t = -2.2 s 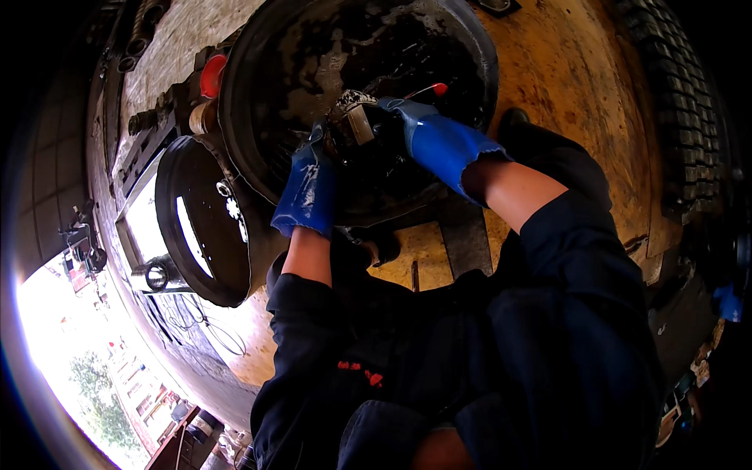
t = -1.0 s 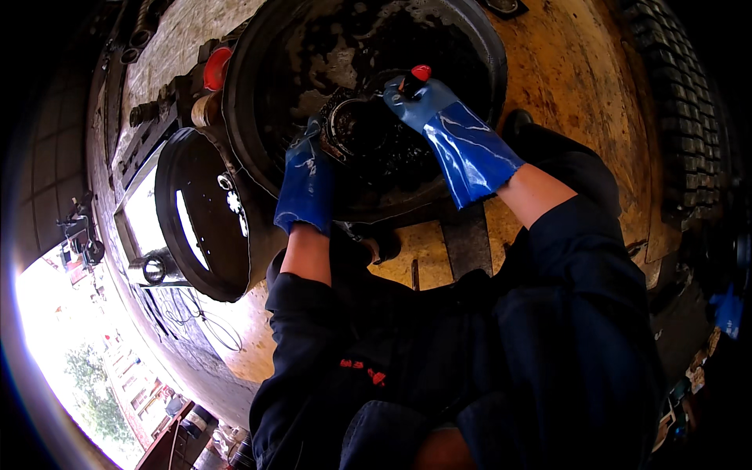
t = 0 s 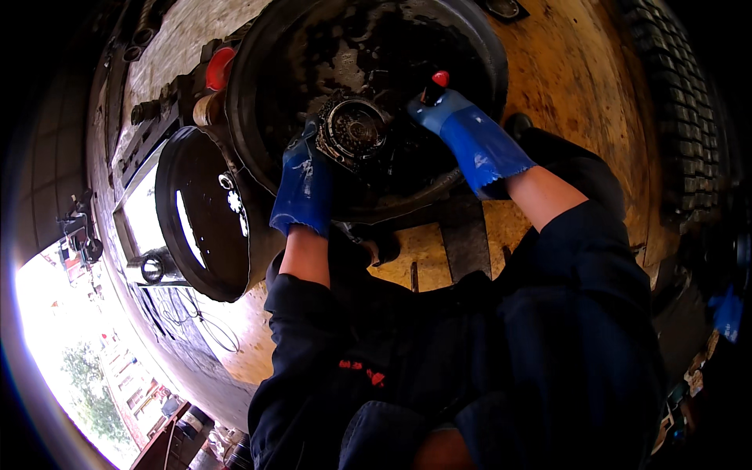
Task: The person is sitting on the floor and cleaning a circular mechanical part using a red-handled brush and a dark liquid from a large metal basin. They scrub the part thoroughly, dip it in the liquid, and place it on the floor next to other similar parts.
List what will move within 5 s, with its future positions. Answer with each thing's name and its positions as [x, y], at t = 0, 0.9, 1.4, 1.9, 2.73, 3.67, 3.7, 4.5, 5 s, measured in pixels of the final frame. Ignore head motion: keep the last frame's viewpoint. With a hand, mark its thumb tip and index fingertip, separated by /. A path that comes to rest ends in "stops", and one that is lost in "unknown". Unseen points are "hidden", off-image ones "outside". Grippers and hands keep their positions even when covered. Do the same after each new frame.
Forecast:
red-handled brush: [430, 94] [421, 202] [421, 202] hidden hidden hidden hidden hidden hidden
dark metal plate with circular opening: [354, 129] [358, 136] [422, 129] [407, 129] [413, 136] [399, 141] stops
left hand: [323, 141]/[325, 122] [316, 110]/[340, 105] [364, 133]/[377, 135] [393, 171]/[379, 165] [384, 167]/[376, 165] [395, 173]/[390, 171] stops
right hand: [401, 106]/[414, 104] [397, 152]/[398, 135] [422, 131]/[445, 125] [413, 143]/[430, 134] [413, 155]/[428, 147] [402, 160]/[421, 150] stops

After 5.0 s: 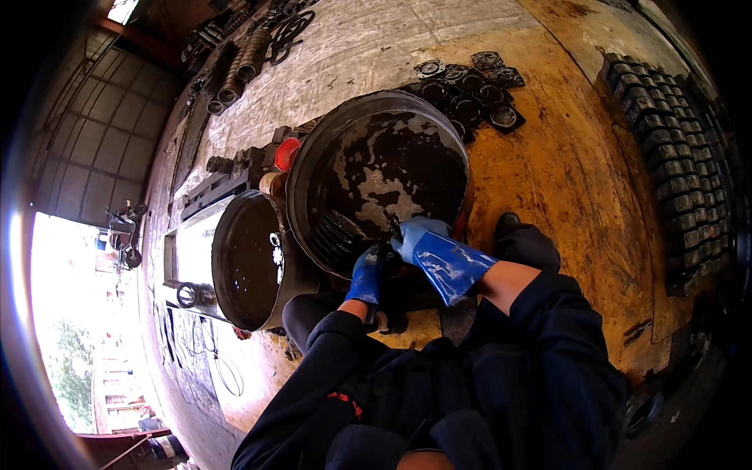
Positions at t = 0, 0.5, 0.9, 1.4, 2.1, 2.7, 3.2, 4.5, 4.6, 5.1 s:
dark metal plate with circular opening: [394, 227] [395, 227] [394, 227] [394, 226] [395, 226] [394, 227] [393, 227] [393, 225] [393, 224] [435, 130]
right hand: [393, 240]/[411, 238] [393, 241]/[409, 237] [394, 241]/[409, 237] [393, 240]/[410, 238] [395, 240]/[411, 238] [394, 239]/[411, 239] [393, 239]/[410, 239] [393, 239]/[410, 238] [394, 238]/[410, 235] [427, 118]/[455, 127]

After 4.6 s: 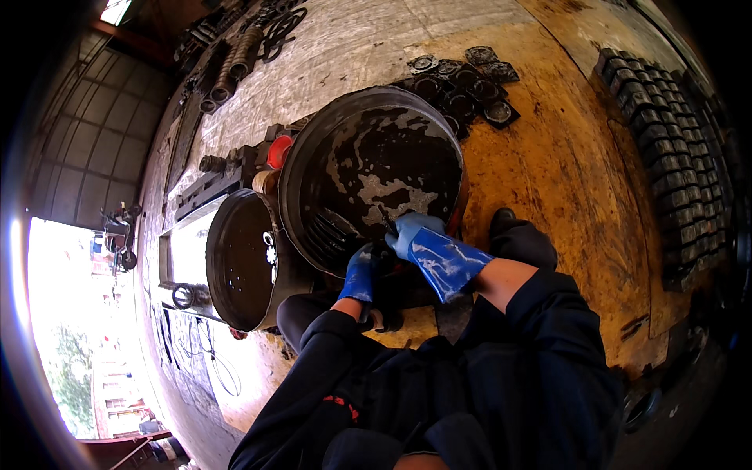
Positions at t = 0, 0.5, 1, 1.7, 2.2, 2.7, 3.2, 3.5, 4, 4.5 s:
red-handled brush: hidden [409, 266] [409, 266] [403, 240] [399, 201] [398, 201] [404, 218] [406, 206] [384, 189] [404, 195]
dark metal plate with circular opening: [388, 221] [430, 126] [496, 110] stops
dark metal plate with circular opening: hidden hidden hidden hidden [347, 230] [353, 220] [350, 225] [350, 225] [355, 217] [369, 212]
left hand: [392, 256]/[389, 248] [391, 252]/[387, 247] [393, 252]/[391, 246] [388, 243]/[384, 237] [328, 213]/[315, 212] [341, 202]/[331, 197] [342, 211]/[342, 213] [339, 222]/[339, 216] [341, 232]/[346, 232] [358, 239]/[361, 235]
right hand: [388, 235]/[405, 233] [421, 114]/[449, 122] [403, 179]/[408, 175] [416, 243]/[414, 236] [395, 213]/[397, 203] [400, 206]/[396, 197] [414, 227]/[408, 218] [402, 212]/[405, 207] [371, 193]/[380, 193] [391, 196]/[400, 199]

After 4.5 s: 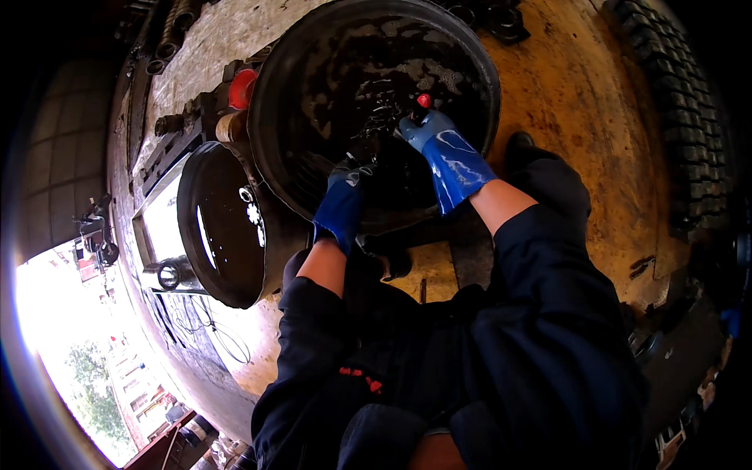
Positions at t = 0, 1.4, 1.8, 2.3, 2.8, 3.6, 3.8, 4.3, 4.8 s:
red-handled brush: [415, 119] [420, 123] [419, 142] [420, 124] [416, 109] [390, 133] [426, 119] [439, 97] [438, 126]
dark metal plate with circular opening: [371, 143] [380, 153] [382, 166] [371, 146] [370, 156] [352, 155] [358, 149] [402, 160] [380, 125]
left hand: [362, 180]/[364, 172] [360, 182]/[358, 159] [368, 172]/[369, 156] [345, 167]/[354, 144] [336, 170]/[350, 148] [338, 162]/[336, 141] [342, 155]/[337, 135] [397, 157]/[396, 142] [399, 162]/[396, 141]
right hand: [399, 120]/[407, 123] [408, 130]/[421, 133] [405, 157]/[419, 157] [403, 134]/[412, 135] [396, 113]/[403, 115] [374, 133]/[381, 132] [409, 129]/[415, 131] [429, 95]/[433, 101] [427, 140]/[423, 140]

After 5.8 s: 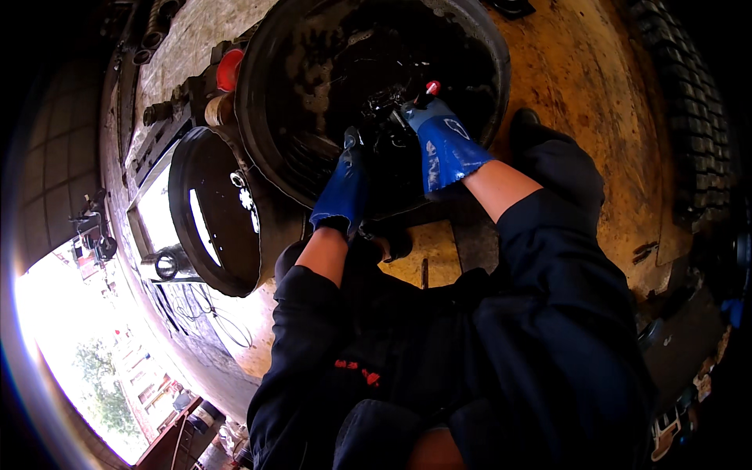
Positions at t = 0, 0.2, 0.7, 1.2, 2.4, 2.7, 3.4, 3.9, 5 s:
red-handled brush: [417, 103] [417, 97] [407, 146] [409, 129] [415, 125] [405, 111] [387, 149] [422, 105] [386, 139]
dark metal plate with circular opening: [381, 123] [379, 125] [380, 146] [372, 132] [382, 143] [379, 135] [360, 139] stops
left hand: [365, 163]/[359, 152] [368, 163]/[361, 151] [374, 147]/[375, 140] [360, 151]/[362, 138] [378, 150]/[380, 137] [361, 146]/[365, 124] [339, 147]/[345, 135] [338, 135]/[345, 126] [336, 146]/[337, 129]
right hand: [401, 107]/[407, 109] [399, 103]/[408, 111] [396, 165]/[409, 156] [394, 143]/[409, 143] [397, 143]/[409, 144] [399, 124]/[416, 123] [381, 143]/[365, 135] [408, 121]/[421, 116] [388, 130]/[369, 121]

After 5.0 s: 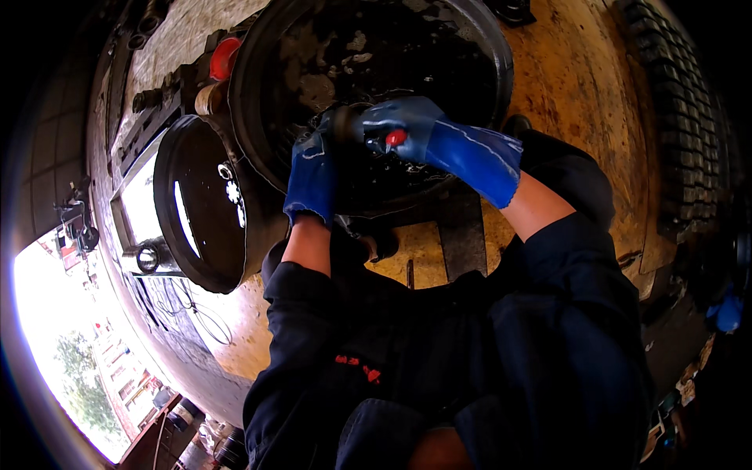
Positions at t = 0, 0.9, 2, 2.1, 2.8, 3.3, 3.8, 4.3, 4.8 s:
red-handled brush: [381, 136] [412, 100] [407, 70] [410, 75] hidden hidden hidden hidden [415, 112]
dark metal plate with circular opening: [353, 132] [364, 127] [362, 125] [360, 125] [360, 121] [416, 123] [405, 137] [419, 119] [405, 129]
left hand: [330, 141]/[331, 124] [334, 138]/[340, 119] [329, 132]/[336, 114] [329, 132]/[335, 114] [326, 131]/[320, 117] [338, 111]/[361, 112] [395, 156]/[391, 154] [396, 142]/[388, 138] [393, 158]/[385, 144]
right hand: [384, 128]/[365, 117] [402, 102]/[404, 109] [391, 74]/[401, 75] [390, 75]/[401, 76] [395, 141]/[377, 124] [416, 121]/[434, 118] [411, 154]/[420, 157] [417, 144]/[428, 135] [408, 157]/[423, 152]

